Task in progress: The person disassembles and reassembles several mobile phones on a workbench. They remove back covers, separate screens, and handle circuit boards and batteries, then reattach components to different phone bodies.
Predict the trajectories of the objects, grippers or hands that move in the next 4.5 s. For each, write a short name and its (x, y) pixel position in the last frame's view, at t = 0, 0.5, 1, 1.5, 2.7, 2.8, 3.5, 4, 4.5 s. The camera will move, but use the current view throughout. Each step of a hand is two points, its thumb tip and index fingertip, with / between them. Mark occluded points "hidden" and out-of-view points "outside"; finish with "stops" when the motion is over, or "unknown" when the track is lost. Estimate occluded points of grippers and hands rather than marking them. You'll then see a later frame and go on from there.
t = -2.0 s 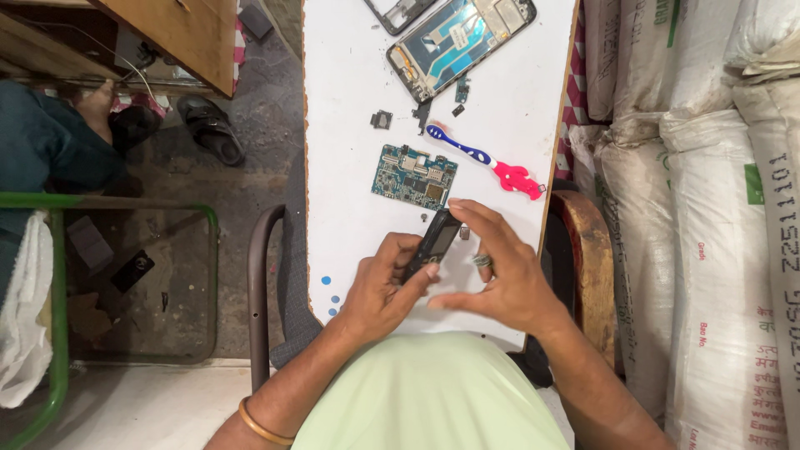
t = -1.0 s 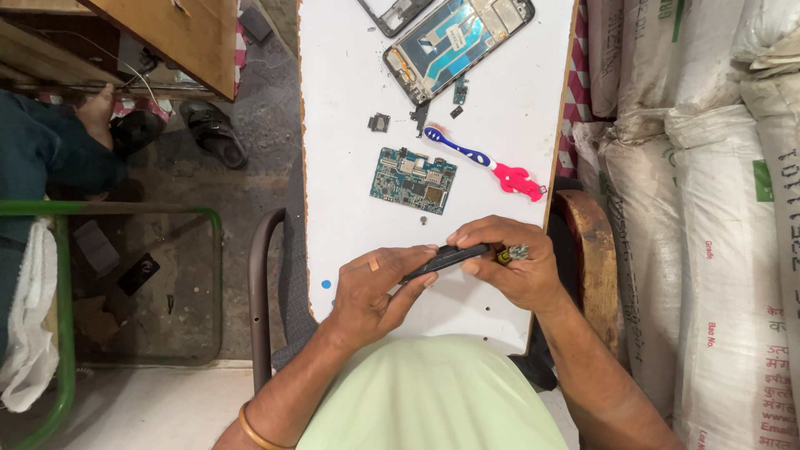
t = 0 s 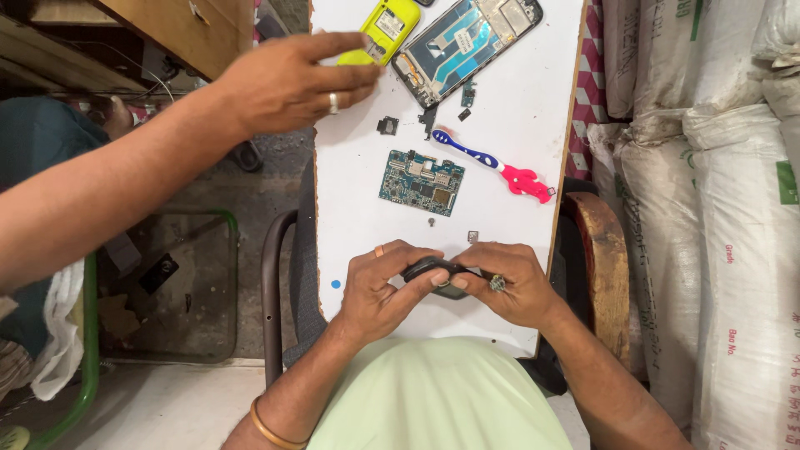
black keypad phone: (438, 275) (448, 267) (466, 254) (470, 264) (475, 261) (475, 262) (470, 265) (474, 260) (470, 272)
yellow-handled screwdriver: (496, 283) (504, 258) (532, 247) (529, 265) (538, 259) (528, 267) (522, 272) (527, 271) (518, 291)
left hand: (441, 274)/(438, 257) (442, 272)/(433, 275) (451, 273)/(453, 244) (450, 284)/(452, 253) (447, 283)/(446, 257) (448, 286)/(450, 260) (451, 278)/(445, 257) (445, 272)/(455, 243) (451, 280)/(445, 256)
right hand: (455, 279)/(455, 266) (464, 260)/(457, 246) (493, 242)/(483, 232) (479, 275)/(477, 249) (502, 269)/(497, 244) (486, 279)/(491, 243) (469, 278)/(475, 258) (474, 269)/(473, 247) (463, 282)/(464, 260)

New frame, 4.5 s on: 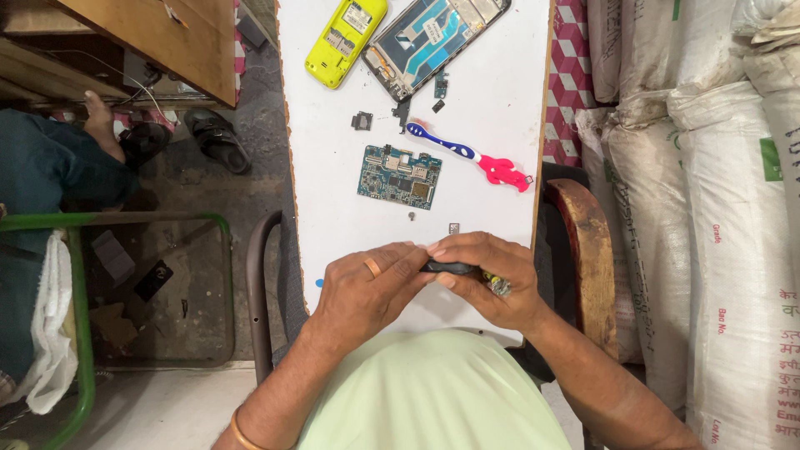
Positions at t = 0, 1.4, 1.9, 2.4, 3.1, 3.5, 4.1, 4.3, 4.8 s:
black keypad phone: (448, 266) (434, 270) (427, 256) (439, 258) (439, 256) (450, 246) (448, 249) (449, 249) (442, 245)
yellow-handled screwdriver: (496, 284) (493, 279) (489, 262) (506, 251) (508, 242) (511, 234) (507, 236) (508, 236) (502, 227)
left hand: (430, 275)/(422, 251) (419, 280)/(415, 259) (406, 273)/(412, 238) (391, 282)/(401, 242) (398, 274)/(404, 250) (418, 277)/(423, 248) (429, 280)/(425, 306) (427, 280)/(425, 306) (405, 262)/(405, 309)
right hand: (441, 277)/(440, 254) (438, 282)/(438, 248) (444, 262)/(439, 239) (459, 265)/(453, 240) (459, 247)/(448, 223) (476, 220)/(457, 205) (466, 235)/(451, 204) (468, 232)/(451, 205) (472, 239)/(454, 203)

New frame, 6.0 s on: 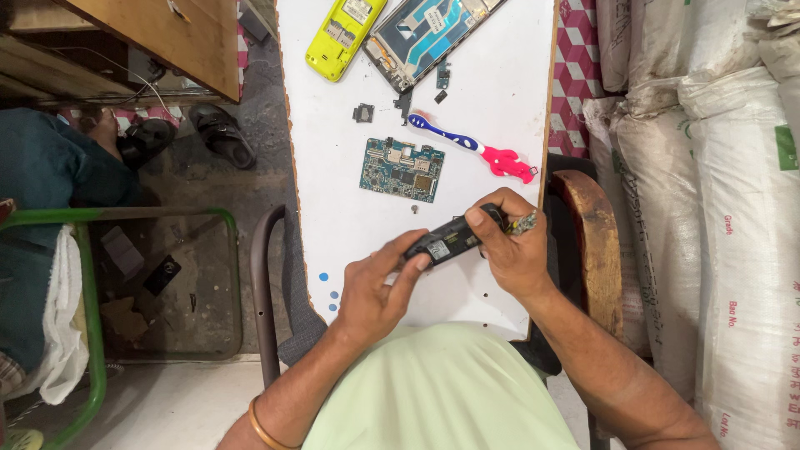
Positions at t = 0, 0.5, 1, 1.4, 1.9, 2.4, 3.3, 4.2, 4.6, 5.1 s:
black keypad phone: (452, 238) (443, 235) (438, 238) (443, 226) (446, 239) (457, 241) (447, 248) (431, 257) (437, 261) (460, 245)
yellow-handled screwdriver: (521, 225) (504, 226) (492, 237) (500, 223) (494, 239) (500, 247) (505, 235) (497, 243) (493, 243) (514, 234)
left hand: (423, 258)/(420, 228) (399, 242)/(425, 244) (400, 242)/(423, 248) (419, 258)/(420, 226) (424, 265)/(422, 233) (432, 254)/(433, 232) (423, 276)/(416, 248) (413, 252)/(422, 260) (419, 245)/(433, 283) (426, 265)/(434, 255)
right hand: (474, 213)/(473, 221) (452, 258)/(457, 196) (443, 250)/(456, 209) (461, 232)/(472, 197) (445, 263)/(456, 222) (441, 255)/(468, 227) (465, 255)/(467, 232) (453, 253)/(440, 226) (444, 266)/(447, 241) (460, 233)/(464, 226)

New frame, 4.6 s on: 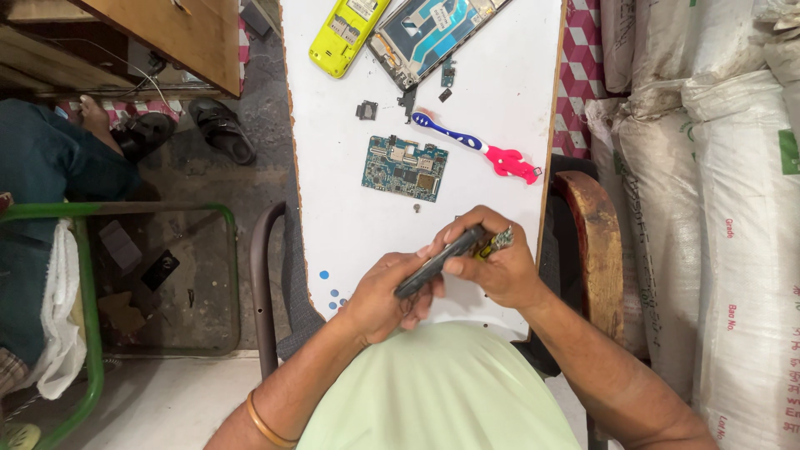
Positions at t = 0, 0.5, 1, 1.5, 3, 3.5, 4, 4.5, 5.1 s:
black keypad phone: (440, 260) (463, 244) (410, 59) (434, 41) stops
yellow-handled screwdriver: (498, 243) (519, 233) (488, 259) (491, 255) (498, 243) (500, 241) (517, 227) hidden hidden
yellow phone body: (349, 29) (349, 29) (349, 29) (365, 2) (341, 52) stops
LCD screen panel: hidden hidden hidden hidden hidden hidden outside (482, 220) (487, 234)
large blue circuit board: hidden hidden hidden hidden hidden hidden hidden (423, 138) (399, 152)
left hand: (422, 243)/(436, 282) (429, 263)/(437, 254) (380, 68)/(386, 78) (374, 6)/outside outside unknown
right hand: (448, 265)/(451, 240) (464, 232)/(468, 224) (440, 263)/(437, 249) (438, 261)/(436, 248) (448, 246)/(447, 238) (449, 245)/(448, 237) (465, 228)/(477, 180) (471, 253)/(471, 208) (469, 268)/(479, 216)

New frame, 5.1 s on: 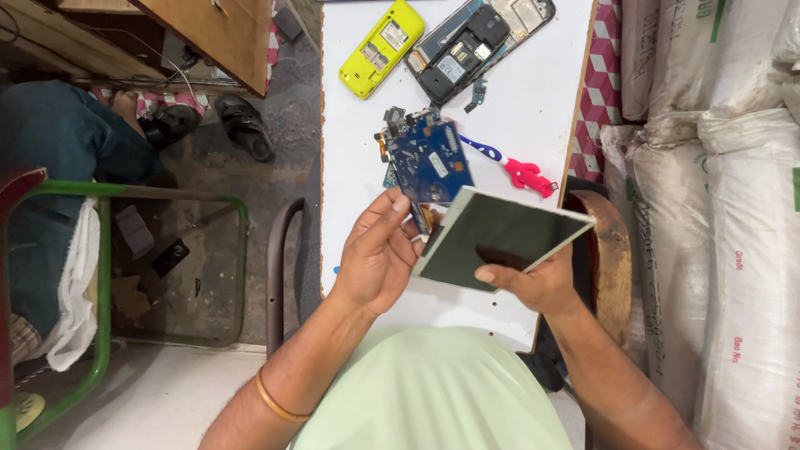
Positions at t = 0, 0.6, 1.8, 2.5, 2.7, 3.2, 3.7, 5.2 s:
yellow-handled screwdriver: hidden hidden (481, 263) (527, 265) (546, 253) (556, 257) (547, 264) (535, 254)
LCD screen panel: (502, 240) (421, 306) (442, 230) (454, 229) (467, 228) (483, 235) (481, 238) (474, 239)
large blue circuit board: (425, 156) (366, 253) (348, 251) (354, 261) (349, 268) (375, 259) (386, 256) (400, 262)
left hand: (400, 198)/(417, 192) (367, 186)/(408, 201) (362, 244)/(376, 219) (363, 249)/(375, 227) (367, 257)/(384, 237) (381, 255)/(399, 231) (415, 252)/(411, 220) (402, 242)/(399, 229)
right hand: (483, 272)/(495, 223) (454, 309)/(441, 304) (488, 251)/(470, 231) (493, 275)/(472, 226) (491, 263)/(483, 226) (505, 227)/(506, 209) (502, 229)/(503, 212) (492, 225)/(492, 205)

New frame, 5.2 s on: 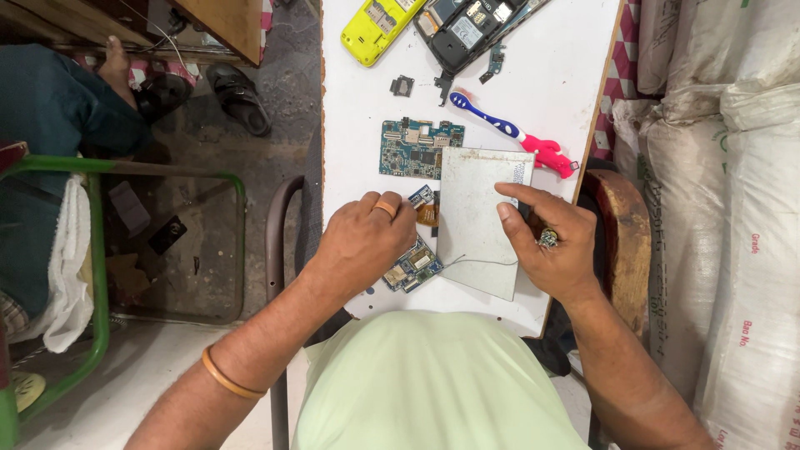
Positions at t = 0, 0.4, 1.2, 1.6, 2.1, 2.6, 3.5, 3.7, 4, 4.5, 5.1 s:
yellow-handled screwdriver: (548, 239) (544, 238) (609, 218) (583, 215) (576, 210) (564, 210) (638, 196) (609, 209) (597, 217) (591, 216) (579, 234)
LCD screen panel: (482, 222) (482, 225) (508, 218) (494, 217) (492, 224) (480, 234) (540, 184) (518, 192) (511, 203) (506, 212) (494, 228)
large blue circuit board: (408, 250) (412, 254) (461, 287) stops
left hand: (405, 224)/(402, 210) (406, 219)/(403, 210) (442, 244)/(441, 209) (454, 236)/(455, 224) (454, 240)/(451, 218) (420, 204)/(440, 208) (436, 176)/(441, 161) (456, 205)/(455, 175) (467, 213)/(464, 196) (449, 210)/(457, 206) (444, 205)/(437, 225)
right hand: (502, 207)/(502, 186) (500, 206)/(500, 183) (543, 196)/(560, 158) (529, 202)/(549, 144) (524, 201)/(521, 162) (513, 209)/(506, 169) (576, 179)/(585, 156) (552, 191)/(566, 167) (541, 203)/(551, 157) (536, 203)/(530, 186) (521, 226)/(518, 193)

